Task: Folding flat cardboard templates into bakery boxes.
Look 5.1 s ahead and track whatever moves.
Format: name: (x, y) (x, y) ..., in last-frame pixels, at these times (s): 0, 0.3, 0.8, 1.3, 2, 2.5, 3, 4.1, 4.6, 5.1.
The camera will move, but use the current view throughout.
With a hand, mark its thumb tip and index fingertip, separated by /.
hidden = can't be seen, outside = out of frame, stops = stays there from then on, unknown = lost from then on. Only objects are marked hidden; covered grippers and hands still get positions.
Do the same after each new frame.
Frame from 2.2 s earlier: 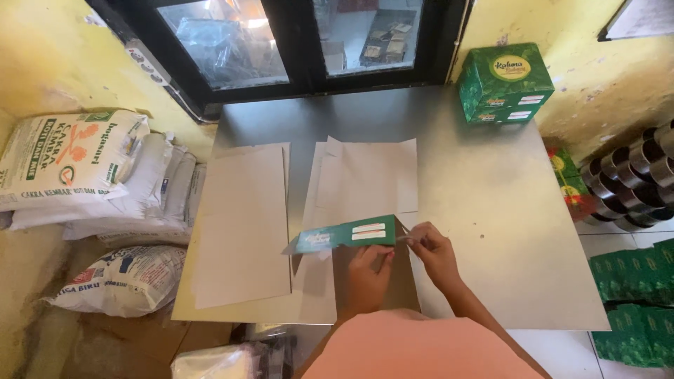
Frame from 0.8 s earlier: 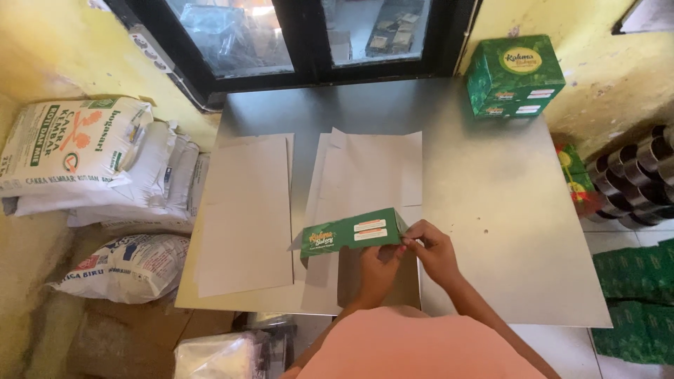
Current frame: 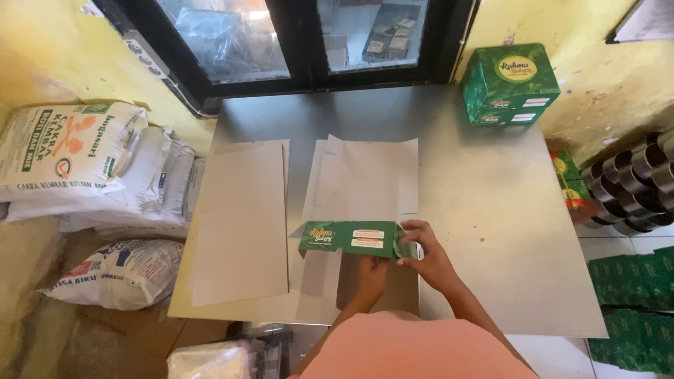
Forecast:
green Kaluna bakery box: (360, 259) (362, 263) (390, 252) (400, 255) (396, 252) (432, 264) (435, 261) (435, 250) (434, 245) (424, 251)
left hand: (386, 256)/(387, 249) (386, 246)/(385, 236) (344, 244)/(334, 239) (348, 236)/(348, 218) (336, 239)/(338, 226) (377, 247)/(380, 237) (387, 252)/(389, 245) (390, 248)/(394, 241) (388, 248)/(391, 240) (383, 255)/(376, 222)
right hand: (396, 263)/(403, 244) (397, 268)/(406, 244) (433, 253)/(446, 233) (456, 247)/(465, 238) (404, 272)/(408, 262) (400, 266)/(400, 251) (398, 264)/(400, 249) (402, 252)/(401, 238) (400, 241)/(404, 237) (398, 250)/(399, 240)

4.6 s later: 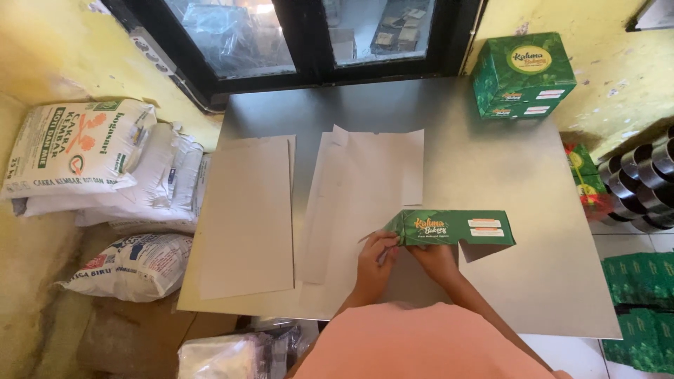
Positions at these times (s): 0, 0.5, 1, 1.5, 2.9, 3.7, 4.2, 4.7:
green Kaluna bakery box: (440, 247) (430, 253) (429, 257) (430, 258) (449, 226) (435, 226) (428, 249) (424, 268)
left hand: (393, 249)/(396, 242) (389, 256)/(382, 223) (377, 252)/(379, 225) (377, 248)/(372, 225) (373, 255)/(381, 234) (356, 247)/(354, 247) (364, 247)/(363, 247) (367, 250)/(369, 252)
right hand: (406, 243)/(410, 239) (404, 251)/(405, 241) (393, 259)/(396, 249) (383, 258)/(386, 247) (390, 226)/(394, 227) (395, 232)/(405, 232) (390, 244)/(387, 238) (393, 251)/(389, 246)

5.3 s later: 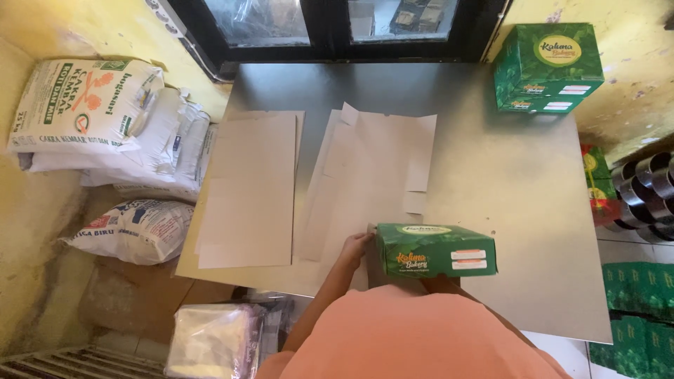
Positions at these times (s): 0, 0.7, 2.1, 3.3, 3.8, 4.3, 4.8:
green Kaluna bakery box: (432, 254) (427, 255) (430, 249) (429, 249) (427, 244) (412, 246) (398, 232)
left hand: (373, 234)/(375, 236) (373, 232)/(375, 235) (373, 229)/(372, 234) (373, 239)/(374, 234) (378, 248)/(372, 222) (371, 234)/(363, 213) (348, 223)/(351, 218)
right hand: (474, 316)/(468, 308) (470, 317)/(464, 310) (466, 316)/(461, 312) (463, 304)/(460, 302) (408, 256)/(406, 256) (428, 260)/(425, 266) (428, 233)/(434, 224)

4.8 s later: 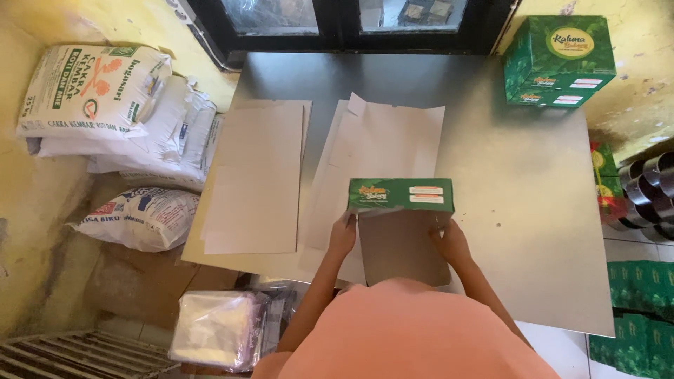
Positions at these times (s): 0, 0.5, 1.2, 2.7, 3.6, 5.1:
green Kaluna bakery box: (402, 226) (394, 228) (395, 243) (396, 240) (396, 242) (410, 241)
left hand: (353, 216)/(356, 211) (348, 214)/(350, 203) (348, 228)/(349, 208) (356, 237)/(360, 244) (361, 242)/(358, 244) (370, 241)/(366, 244)
right hand: (432, 228)/(438, 220) (434, 213)/(433, 210) (436, 226)/(430, 203) (431, 232)/(435, 226) (433, 238)/(439, 230) (449, 242)/(455, 232)

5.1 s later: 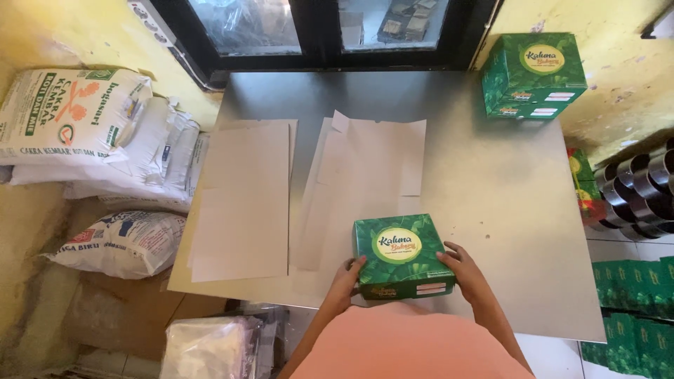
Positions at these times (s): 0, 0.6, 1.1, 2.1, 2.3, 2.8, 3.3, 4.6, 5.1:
green Kaluna bakery box: (401, 254) (402, 257) (393, 259) (385, 240) (385, 239) (383, 239) (381, 241) (397, 217) (412, 219)
left hand: (362, 257)/(357, 259) (367, 263)/(360, 258) (357, 266)/(360, 272) (345, 256)/(351, 254) (346, 255)/(348, 254) (346, 254)/(348, 253) (351, 258)/(343, 257) (372, 241)/(372, 248) (390, 252)/(383, 250)
right hand: (440, 253)/(445, 242) (443, 257)/(454, 249) (435, 265)/(437, 274) (424, 253)/(426, 251) (424, 252)/(423, 251) (422, 253)/(417, 252) (418, 256)/(422, 252) (447, 240)/(440, 238) (432, 247)/(423, 248)

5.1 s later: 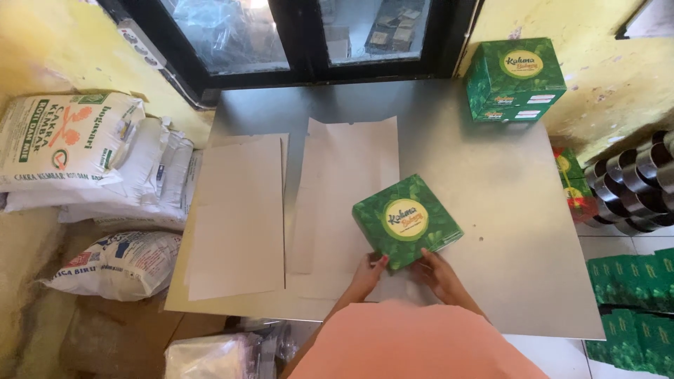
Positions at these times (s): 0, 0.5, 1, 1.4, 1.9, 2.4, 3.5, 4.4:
green Kaluna bakery box: (406, 222) (480, 162) (542, 94) (545, 79) (539, 56) stops
creased flat cardboard template: (350, 211) (350, 211) (350, 211) (350, 211) (350, 211) (350, 211) (367, 228) (363, 217)
left hand: (385, 256)/(379, 254) (371, 272)/(364, 251) (369, 272)/(363, 251) (369, 265)/(367, 251) (379, 267)/(375, 251) (379, 269)/(371, 250) (400, 309)/(405, 289) (386, 282)/(381, 285)
right hand: (425, 248)/(417, 249) (497, 190)/(486, 194) (553, 113)/(547, 121) (558, 91)/(552, 98) (542, 63)/(539, 69) (479, 164)/(480, 168) (408, 284)/(405, 285) (396, 281)/(398, 286)

